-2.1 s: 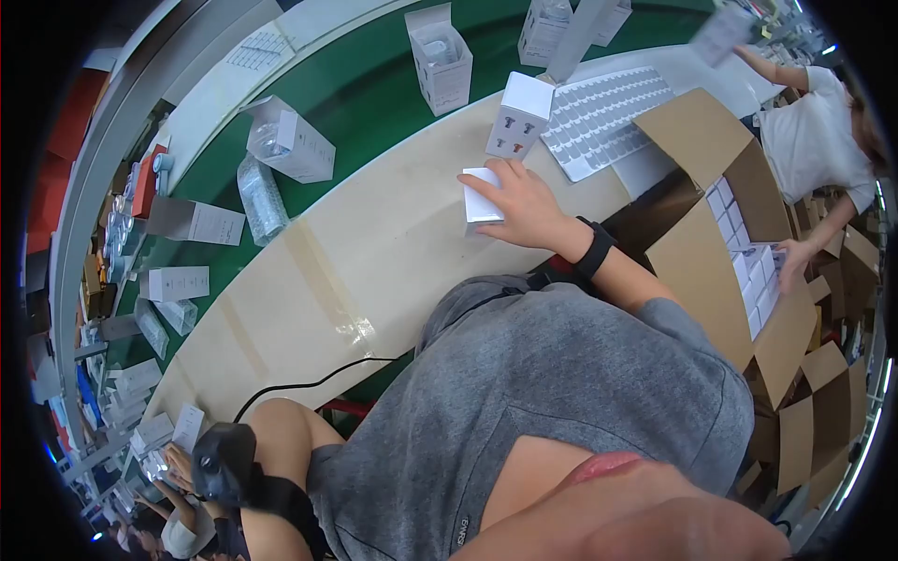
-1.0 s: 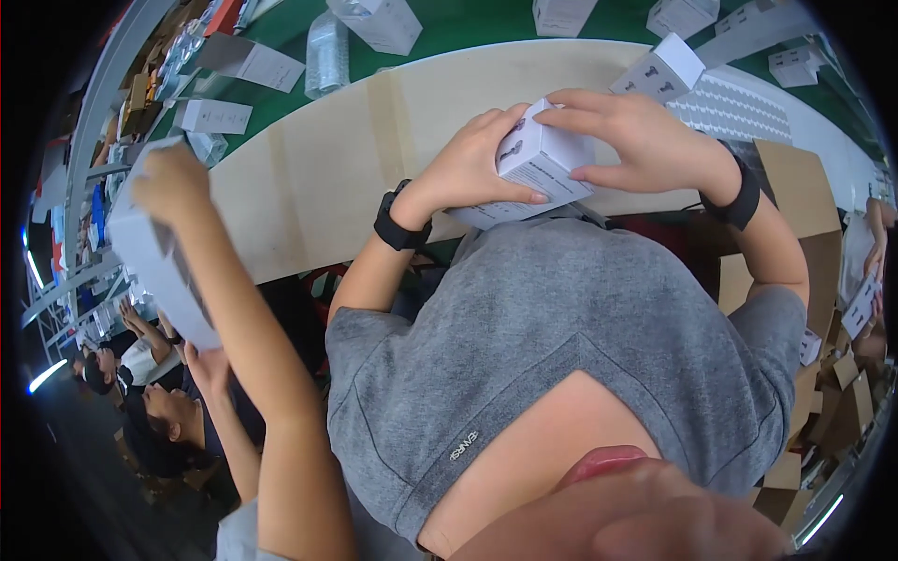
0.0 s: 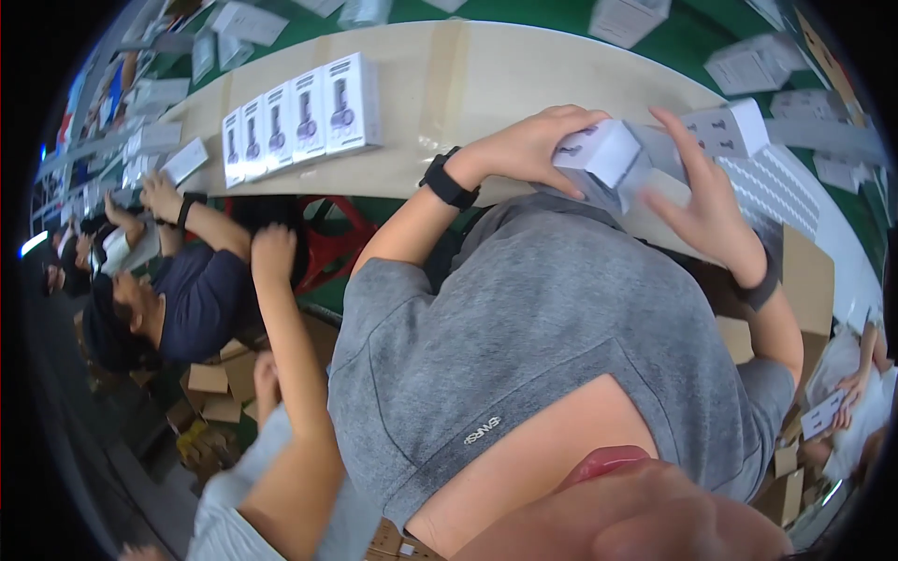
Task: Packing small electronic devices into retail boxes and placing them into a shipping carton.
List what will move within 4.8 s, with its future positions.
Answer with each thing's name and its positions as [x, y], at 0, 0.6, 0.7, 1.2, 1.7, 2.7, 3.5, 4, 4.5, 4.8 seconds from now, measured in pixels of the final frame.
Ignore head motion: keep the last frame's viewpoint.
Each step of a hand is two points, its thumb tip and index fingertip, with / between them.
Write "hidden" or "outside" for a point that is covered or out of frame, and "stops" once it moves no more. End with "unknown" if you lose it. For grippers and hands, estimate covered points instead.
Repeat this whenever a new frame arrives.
white retail box with device: [596, 165] [609, 144] [610, 148] [645, 166] [635, 169] [611, 153] [635, 113] outside outside outside
white retail box with device: [724, 132] [724, 132] [724, 132] [724, 132] [724, 132] [724, 132] [724, 132] [724, 132] [745, 122] [703, 122]
left hand: [579, 205]/[613, 125] [581, 134]/[576, 122] [572, 129]/[566, 126] [601, 162]/[613, 153] [577, 162]/[589, 148] [595, 185]/[591, 137] [607, 137]/[589, 72] [571, 83]/[560, 67] [672, 136]/[674, 101] [685, 144]/[686, 72]
right hand: [665, 182]/[653, 130] [616, 186]/[607, 160] [615, 194]/[606, 172] [635, 204]/[633, 188] [634, 193]/[629, 181] [596, 185]/[598, 142] [613, 149]/[631, 92] [576, 2]/outside [733, 126]/[759, 106] [698, 144]/[707, 103]

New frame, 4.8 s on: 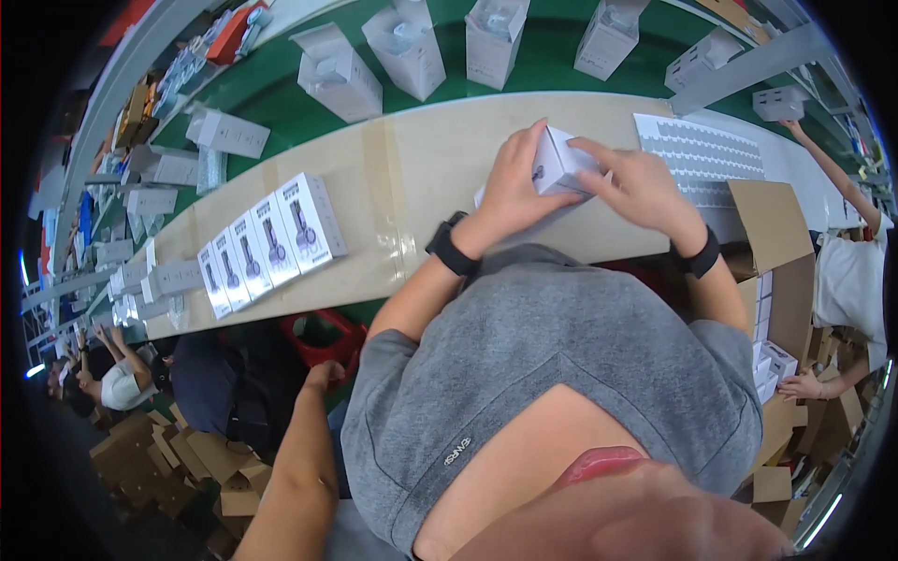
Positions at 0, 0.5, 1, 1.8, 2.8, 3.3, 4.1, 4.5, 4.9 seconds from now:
white retail box with device: [556, 168] [533, 216] [532, 232] [535, 197] [508, 176] [516, 180] [448, 187] [431, 197] [374, 189]
left hand: [578, 201]/[543, 117] [557, 241]/[543, 122] [559, 261]/[556, 146] [531, 236]/[547, 152] [470, 157]/[465, 171] [505, 192]/[516, 172] [447, 192]/[469, 170] [437, 200]/[455, 176] [378, 207]/[393, 161]
right hand: [591, 193]/[586, 138] [594, 220]/[548, 167] [592, 246]/[547, 197] [615, 204]/[601, 165] [553, 220]/[538, 205] [560, 203]/[557, 192] [493, 217]/[490, 193] [485, 221]/[486, 191] [463, 246]/[453, 191]

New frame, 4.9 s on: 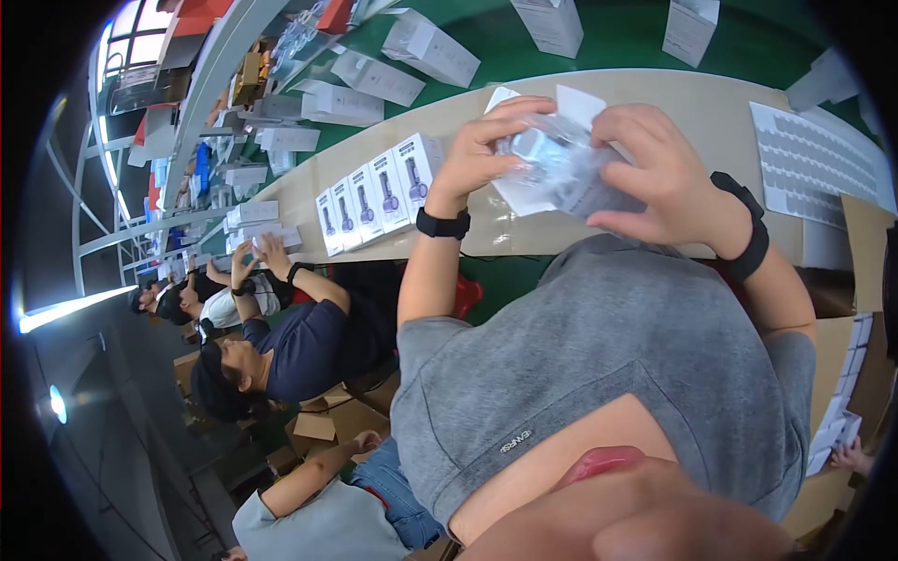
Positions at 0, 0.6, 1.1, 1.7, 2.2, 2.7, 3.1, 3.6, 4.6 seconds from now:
white retail box with device: [550, 161] [652, 90] [684, 39] [740, 46] [630, 19] stops
white retail box with device: hidden hidden hidden hidden hidden hidden [773, 408] [809, 372] [630, 161]
left hand: [536, 172]/[549, 134] [544, 82]/[513, 39] [659, 122]/[601, 55] [575, 207]/[570, 202] [603, 202]/[599, 188] [598, 242]/[603, 229] [616, 260]/[624, 247] [672, 245]/[708, 250] [622, 198]/[642, 103]
right hand: [611, 215]/[609, 170] [679, 44]/[669, 20] outside [746, 41]/[785, 26] [755, 93]/[770, 65] [840, 395]/[854, 392] [788, 396]/[800, 395] [794, 397]/[830, 392] [711, 165]/[669, 103]

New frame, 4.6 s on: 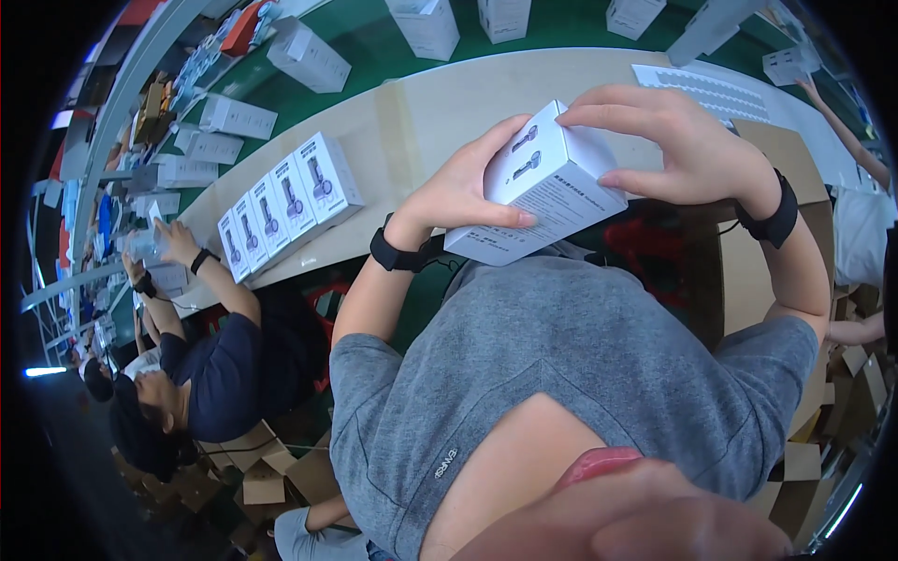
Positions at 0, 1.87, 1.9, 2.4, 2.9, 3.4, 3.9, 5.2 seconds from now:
white retail box with device: [537, 187] [522, 155] [521, 154] [523, 149] [527, 155] [501, 161] [547, 156] [589, 168]
left hand: [535, 224]/[534, 118] [488, 147]/[490, 142] [487, 147]/[489, 143] [513, 167]/[512, 154] [507, 166]/[509, 164] [483, 171]/[485, 152] [523, 182]/[525, 157] [508, 192]/[498, 143]
right hand: [622, 173]/[574, 122] [567, 183]/[564, 162] [570, 185]/[567, 165] [541, 165]/[533, 156] [566, 174]/[561, 167] [541, 172]/[534, 162] [571, 189]/[568, 177] [590, 204]/[584, 188]

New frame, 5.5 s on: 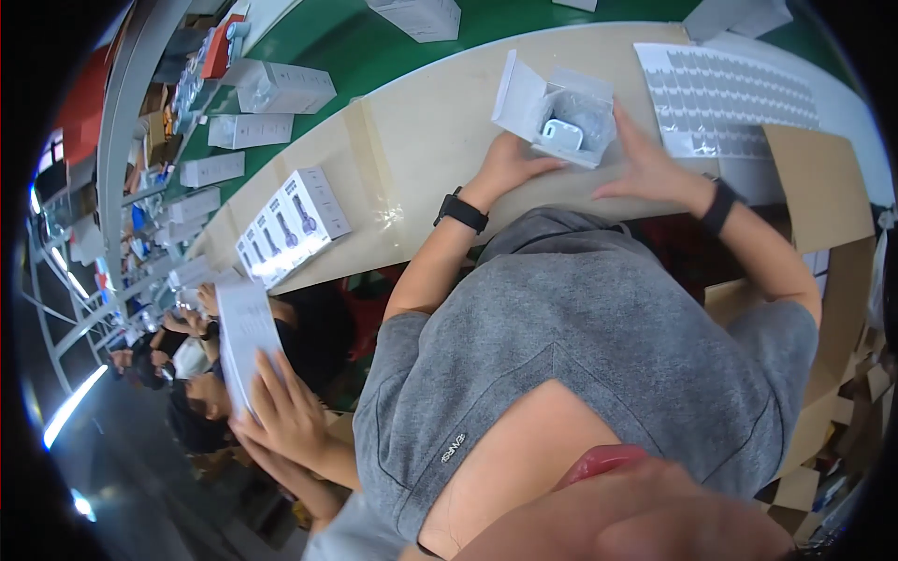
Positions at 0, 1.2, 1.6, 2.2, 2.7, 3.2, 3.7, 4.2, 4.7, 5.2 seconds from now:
white retail box with device: [561, 121] hidden hidden hidden hidden outside stops
white retail box with device: hidden hidden hidden hidden hidden hidden [771, 244] [778, 283] [531, 55] [492, 51]
white retail box with device: hidden hidden hidden hidden hidden hidden hidden hidden [773, 291] [852, 154]
left hand: [566, 170]/[549, 120] [574, 179]/[570, 165] [693, 210]/[693, 193] [731, 300]/[762, 276] [736, 322]/[746, 295] [768, 293]/[770, 268] [762, 239]/[761, 222] [767, 311]/[839, 234] [548, 63]/[503, 10] [504, 66]/[464, 15]
right hand: [592, 170]/[603, 95] [710, 88]/[680, 65] [793, 304]/[798, 278] [774, 389]/[794, 372] [786, 365]/[804, 352] [769, 327]/[790, 301] [759, 259]/[785, 236] [816, 337]/[851, 276] [782, 296]/[805, 280] unknown

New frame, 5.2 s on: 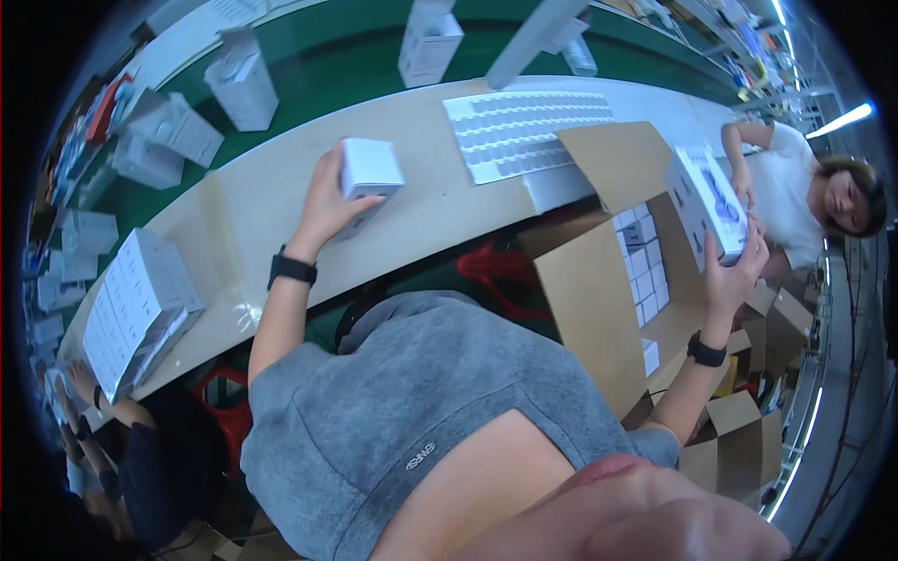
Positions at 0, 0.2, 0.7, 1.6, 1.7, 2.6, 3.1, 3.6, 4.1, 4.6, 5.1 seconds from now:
white retail box with device: [365, 182] [342, 190] [316, 239] [360, 233] [362, 238] [337, 211] [310, 202] [320, 205] [313, 201] [324, 204] [327, 197]
white retail box with device: [709, 208] [513, 173] [485, 175] [435, 182] stops
left hand: [375, 198]/[340, 140] [352, 197]/[322, 140] [300, 214]/[342, 174] [382, 246]/[363, 186] [382, 250]/[367, 192] [332, 248]/[333, 184] [283, 177]/[299, 195] [293, 192]/[298, 201] [316, 227]/[314, 217] [309, 211]/[315, 196] [317, 211]/[329, 189]
right hand: [708, 235]/[745, 219] [550, 187]/[580, 142] [363, 237]/[295, 143] [428, 206]/[385, 164] [430, 211]/[389, 170] [395, 169]/[372, 142] [350, 224]/[313, 203] [346, 165]/[321, 142] [354, 216]/[330, 200] [367, 231]/[345, 216] [351, 209]/[338, 203]

